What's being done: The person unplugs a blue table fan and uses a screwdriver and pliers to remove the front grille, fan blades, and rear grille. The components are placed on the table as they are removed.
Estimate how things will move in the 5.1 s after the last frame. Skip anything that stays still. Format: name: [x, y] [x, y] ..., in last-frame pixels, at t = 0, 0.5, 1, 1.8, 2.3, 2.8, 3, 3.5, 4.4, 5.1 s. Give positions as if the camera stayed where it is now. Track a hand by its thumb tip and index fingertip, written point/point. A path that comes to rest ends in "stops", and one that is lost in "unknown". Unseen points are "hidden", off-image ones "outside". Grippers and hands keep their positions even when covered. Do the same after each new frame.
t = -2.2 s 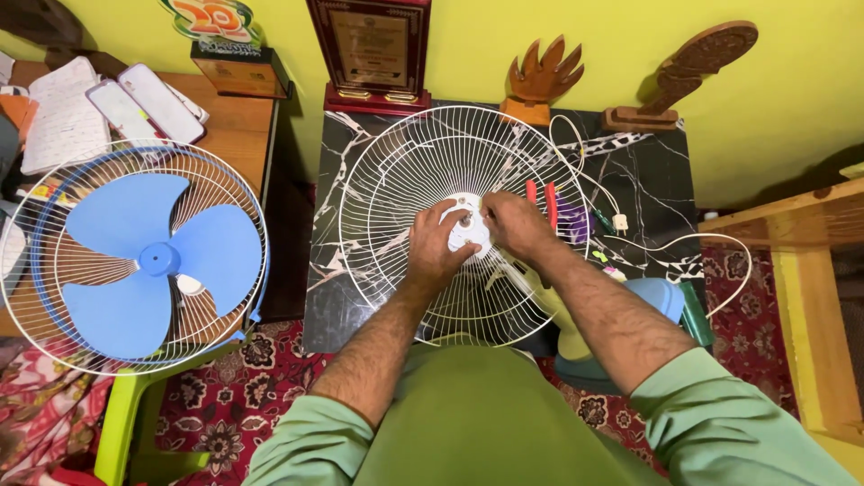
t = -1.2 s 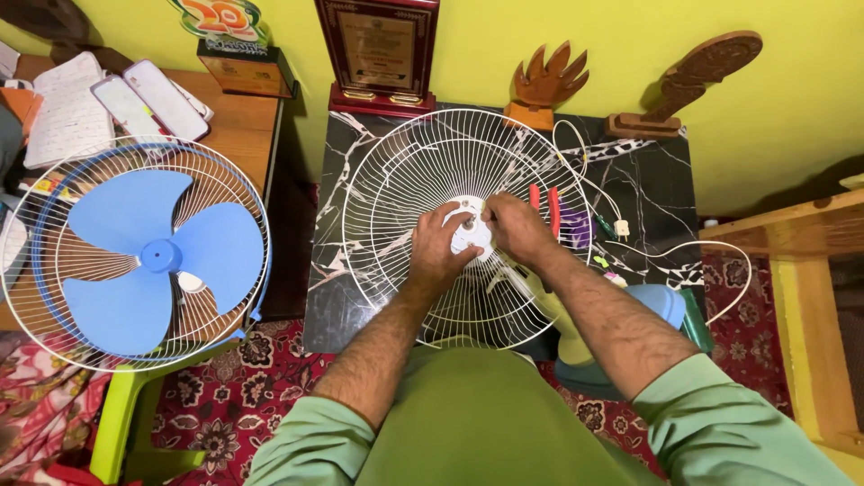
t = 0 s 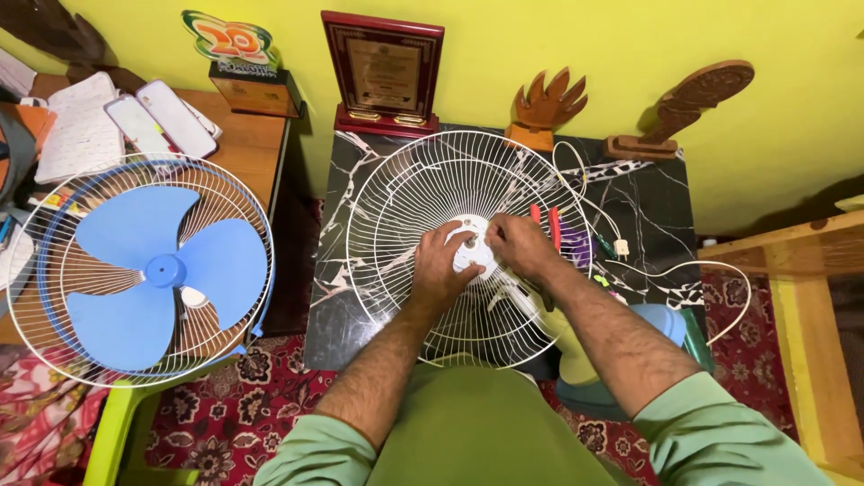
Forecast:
left hand: [486, 274]/[473, 236] [485, 271]/[473, 233] [487, 274]/[473, 236] [484, 274]/[473, 237] [484, 275]/[473, 238] [485, 274]/[473, 237] [485, 274]/[473, 237] [485, 275]/[473, 237] [610, 278]/[617, 239] [637, 266]/[629, 251]
right hand: [491, 237]/[493, 242] [492, 247]/[482, 226] [490, 242]/[489, 239] [487, 248]/[488, 229] [491, 245]/[488, 240] [487, 247]/[485, 227] [485, 244]/[496, 243] [504, 233]/[500, 228] [586, 232]/[582, 218] [615, 259]/[611, 261]

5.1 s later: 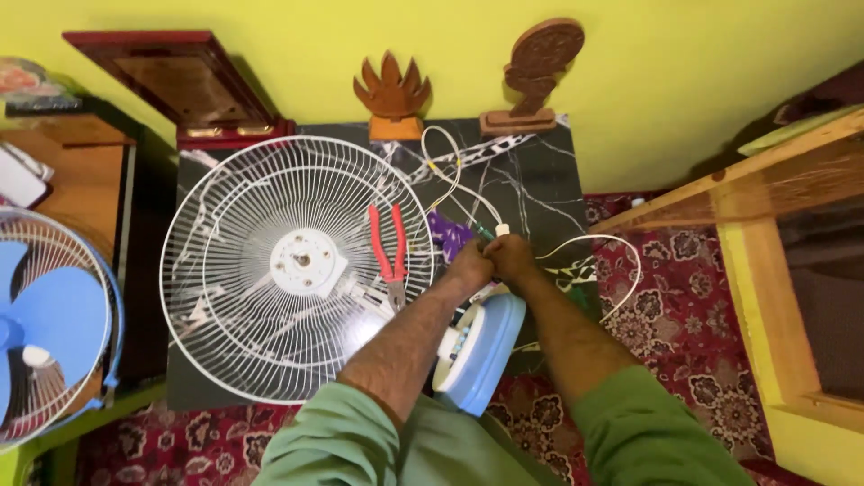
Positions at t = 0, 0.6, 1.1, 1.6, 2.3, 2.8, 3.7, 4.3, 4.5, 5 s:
red-handled pliers: [390, 257] [390, 257] [390, 257] [375, 243] [301, 235] [227, 249] [224, 263] [200, 267] [188, 271] [180, 269]
left hand: [493, 261]/[489, 246] [469, 271]/[488, 258] [244, 277]/[229, 250] [260, 287]/[261, 264] [243, 269]/[263, 246] [252, 262]/[272, 259] [277, 267]/[281, 251] [259, 289]/[254, 258] [256, 283]/[251, 258] [263, 286]/[260, 259]
right hand: [486, 253]/[485, 256] [487, 266]/[490, 258] [390, 242]/[395, 241] [368, 266]/[393, 240] [289, 220]/[306, 228] [244, 251]/[211, 215] [244, 263]/[209, 249] [206, 244]/[225, 228] [196, 237]/[206, 227] [200, 217]/[187, 233]

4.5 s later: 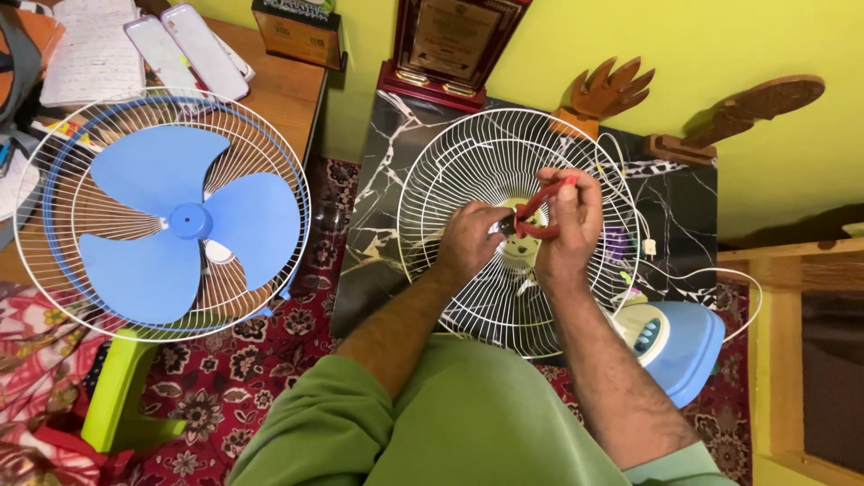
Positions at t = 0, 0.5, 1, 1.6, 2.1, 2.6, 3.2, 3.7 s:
red-handled pliers: [532, 216] [529, 212] [536, 210] [544, 217] [583, 256] [574, 272] [571, 274] [607, 231]
left hand: [505, 237]/[509, 212] [504, 241]/[505, 215] [501, 247]/[502, 213] [501, 249]/[504, 224] [488, 235]/[492, 224] [514, 239]/[508, 224] [508, 232]/[503, 226] [509, 230]/[512, 223]
right hand: [566, 188]/[559, 179] [586, 171]/[541, 179] [585, 161]/[541, 180] [640, 125]/[604, 189] [609, 167]/[600, 207] [595, 200]/[594, 226] [578, 227]/[584, 224] [569, 244]/[577, 223]

